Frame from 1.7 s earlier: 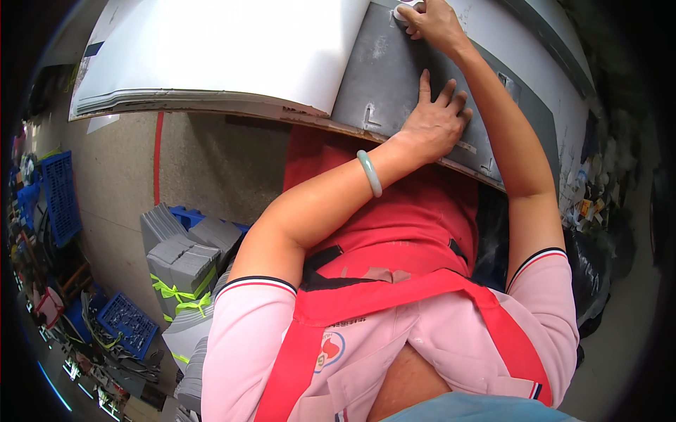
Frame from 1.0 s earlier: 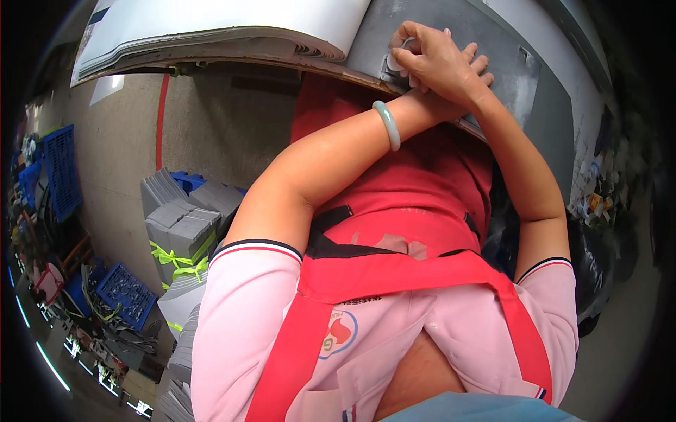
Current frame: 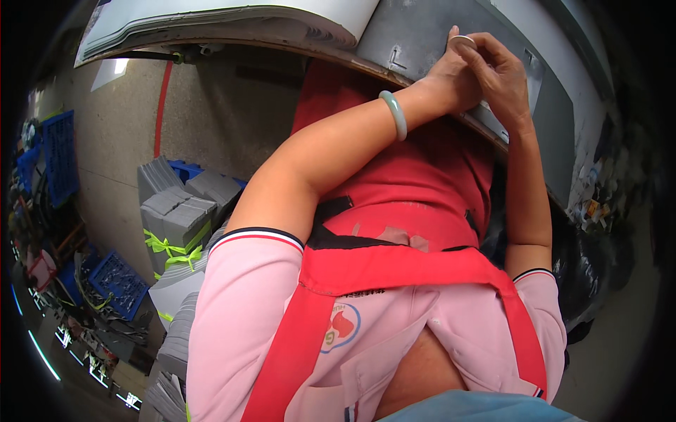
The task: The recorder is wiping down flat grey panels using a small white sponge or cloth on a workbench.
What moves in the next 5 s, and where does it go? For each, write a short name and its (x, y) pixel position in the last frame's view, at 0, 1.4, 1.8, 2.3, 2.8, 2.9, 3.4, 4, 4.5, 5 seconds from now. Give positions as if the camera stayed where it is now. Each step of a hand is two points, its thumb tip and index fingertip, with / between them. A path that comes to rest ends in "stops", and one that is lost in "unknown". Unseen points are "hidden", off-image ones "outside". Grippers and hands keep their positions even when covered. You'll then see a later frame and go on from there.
grey template panel with corner slots: (428, 30) (498, 60) (489, 54) (508, 65) (513, 86) (512, 83) (497, 85) (472, 57) (462, 70) (461, 74)
small white round chalk pad: (462, 40) (561, 98) (559, 100) (587, 131) (559, 146) (560, 147) (559, 139) (538, 82) (536, 91) (536, 91)
grey sheet with white backing: (555, 127) (555, 127) (555, 127) (433, 67) (439, 18) (589, 37) outside outside stops
left hand: (488, 84)/(496, 69) (444, 95)/(449, 88) (430, 85)/(455, 85) (550, 162)/(554, 157) (575, 44)/(573, 33) unknown
right hand: (464, 48)/(462, 44) (562, 99)/(546, 80) (562, 101)/(546, 80) (590, 133)/(577, 108) (562, 150)/(553, 129) (558, 147)/(552, 130) (558, 139)/(546, 122) (537, 84)/(532, 83) (535, 92)/(534, 97) (535, 91)/(534, 96)

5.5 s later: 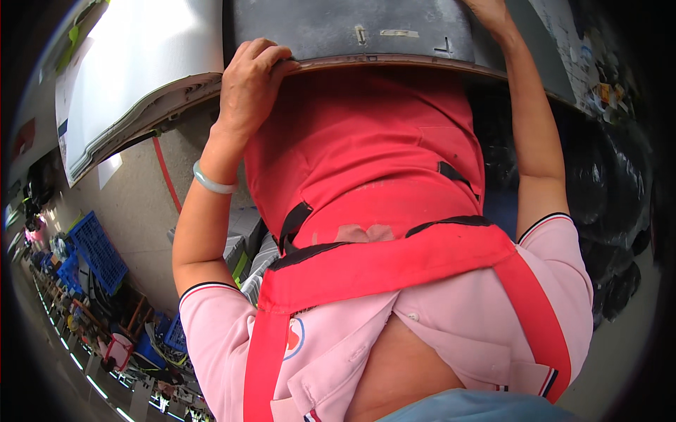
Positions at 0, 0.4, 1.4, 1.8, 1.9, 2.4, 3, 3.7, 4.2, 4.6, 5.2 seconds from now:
grey template panel with corner slots: (354, 19) outside (306, 10) stops
small white round chalk pad: outside outside (449, 48) (459, 41) (458, 45) outside outside outside outside outside (289, 51)
left hand: (290, 62)/(285, 55) (402, 30)/(392, 25) (392, 14)/outside (395, 9)/outside (391, 7)/outside (390, 19)/(401, 2) (392, 17)/(400, 2) (401, 20)/outside (405, 18)/outside stops
right hand: outside outside (447, 49)/(449, 46) (455, 37)/(457, 33) (454, 35)/(454, 32) outside outside outside outside outside (283, 50)/(288, 44)

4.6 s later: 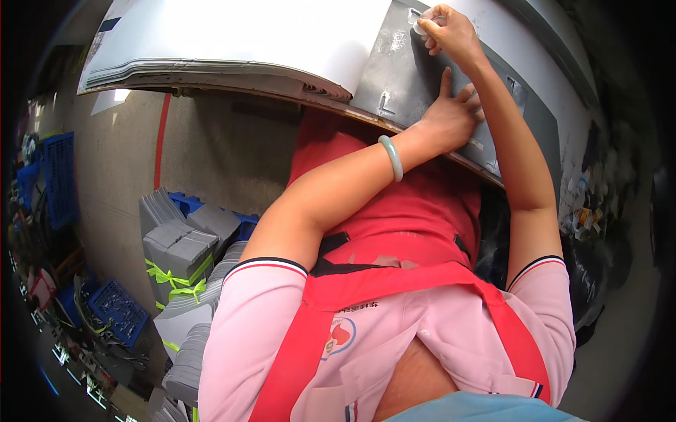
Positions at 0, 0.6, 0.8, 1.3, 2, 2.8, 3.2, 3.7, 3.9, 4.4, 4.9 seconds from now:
grey template panel with corner slots: (417, 76) (417, 76) (417, 76) (417, 76) (417, 76) (488, 61) (478, 66) (472, 77) (470, 81) (512, 95) (486, 90)
small white round chalk pad: (425, 25) (386, 105) (392, 97) (427, 72) (498, 106) (532, 106) (528, 108) hidden hidden hidden (539, 138)
grey sheet with white backing: (543, 127) (543, 127) (543, 127) (543, 127) (543, 127) (543, 127) (543, 127) (543, 127) (543, 127) (380, 89) (566, 147)
left hand: (473, 123)/(485, 108) (477, 126)/(483, 108) (477, 126)/(485, 109) (478, 116)/(486, 101) (460, 117)/(474, 107) (442, 139)/(447, 132) (439, 143)/(440, 138) (449, 145)/(455, 132) (449, 143)/(455, 135) (517, 165)/(523, 162) (524, 87)/(522, 83)
right hand: (415, 22)/(418, 31) (384, 101)/(388, 97) (389, 97)/(390, 88) (431, 79)/(432, 74) (501, 105)/(498, 107) (537, 109)/(524, 94) (533, 111)/(518, 95) (535, 107)/(523, 94) (536, 110)/(523, 95) (565, 137)/(556, 121) (537, 138)/(531, 125)

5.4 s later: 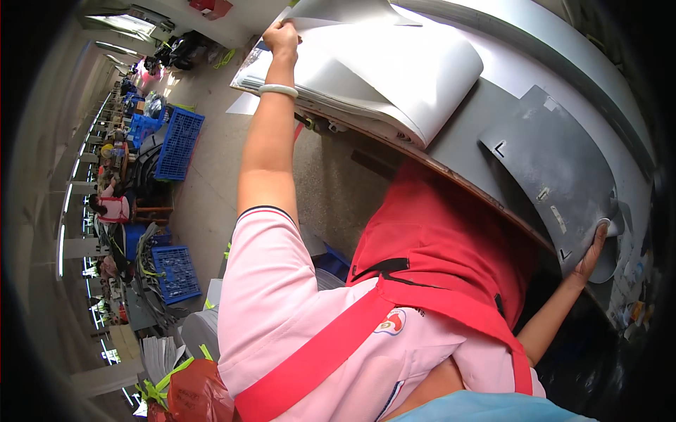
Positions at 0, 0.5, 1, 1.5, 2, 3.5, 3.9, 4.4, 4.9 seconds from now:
grey template panel with corner slots: (555, 164) (540, 163) (525, 169) (516, 189) (509, 194) (484, 167) (535, 195) (504, 195) (496, 157)
small white round chalk pad: (604, 223) (595, 198) (592, 186) hidden hidden (585, 203) (572, 227) stops
grey sheet with white backing: (386, 63) (367, 70) (401, 108) stops
left hand: (289, 22)/(293, 25) (290, 79)/(264, 72) (497, 181)/(497, 166) (479, 195)/(479, 182) (476, 196)/(479, 183) (534, 200)/(531, 194) (519, 212)/(520, 203) (450, 175)/(460, 172) (520, 209)/(528, 204)
right hand: (602, 223)/(597, 212) (595, 202)/(592, 199) (591, 187)/(589, 187) (587, 193)/(587, 199) (585, 195)/(584, 201) (582, 207)/(581, 204) (570, 227)/(570, 224) stops

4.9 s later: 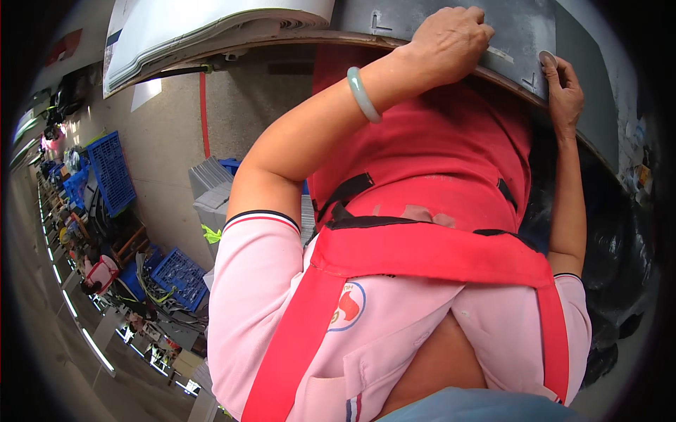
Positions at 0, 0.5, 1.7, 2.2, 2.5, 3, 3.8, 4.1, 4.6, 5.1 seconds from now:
small white round chalk pad: (547, 58) (535, 81) outside outside (539, 3) outside outside outside (386, 20) (391, 22)
left hand: (473, 48)/(481, 41) (480, 27)/(490, 13) (478, 34)/(491, 21) unknown
right hand: (545, 59)/(545, 56) (538, 82)/(536, 79) outside outside outside outside outside outside (384, 22)/(389, 19) (392, 21)/(399, 11)

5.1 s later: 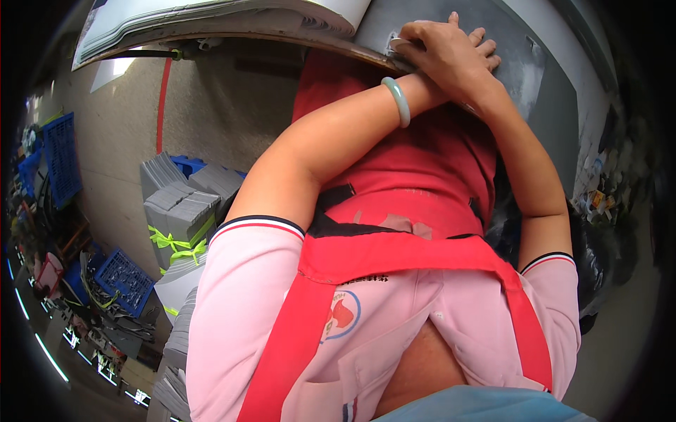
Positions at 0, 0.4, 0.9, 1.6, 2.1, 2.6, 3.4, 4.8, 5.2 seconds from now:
grey template panel with corner slots: (475, 16) (475, 16) (492, 49) (489, 53) (548, 59) (547, 42) (454, 45) (456, 62) (456, 63)
small white round chalk pad: (398, 43) (539, 72) (562, 77) (586, 100) (602, 120) (601, 127) (539, 73) hidden hidden
grey sheet with white backing: (558, 116) (558, 116) (558, 116) (558, 116) (431, 35) outside outside stops
left hand: (489, 79)/(495, 56) (482, 65)/(487, 56) (468, 116)/(480, 108) (446, 76)/(461, 75) (566, 111)/(572, 108) unknown
right hand: (401, 44)/(408, 34) (536, 68)/(537, 70) (556, 78)/(548, 68) (558, 82)/(548, 67) (600, 127)/(591, 105) (600, 134)/(587, 110) (539, 76)/(535, 74) (529, 67)/(528, 72) (528, 68)/(529, 74)

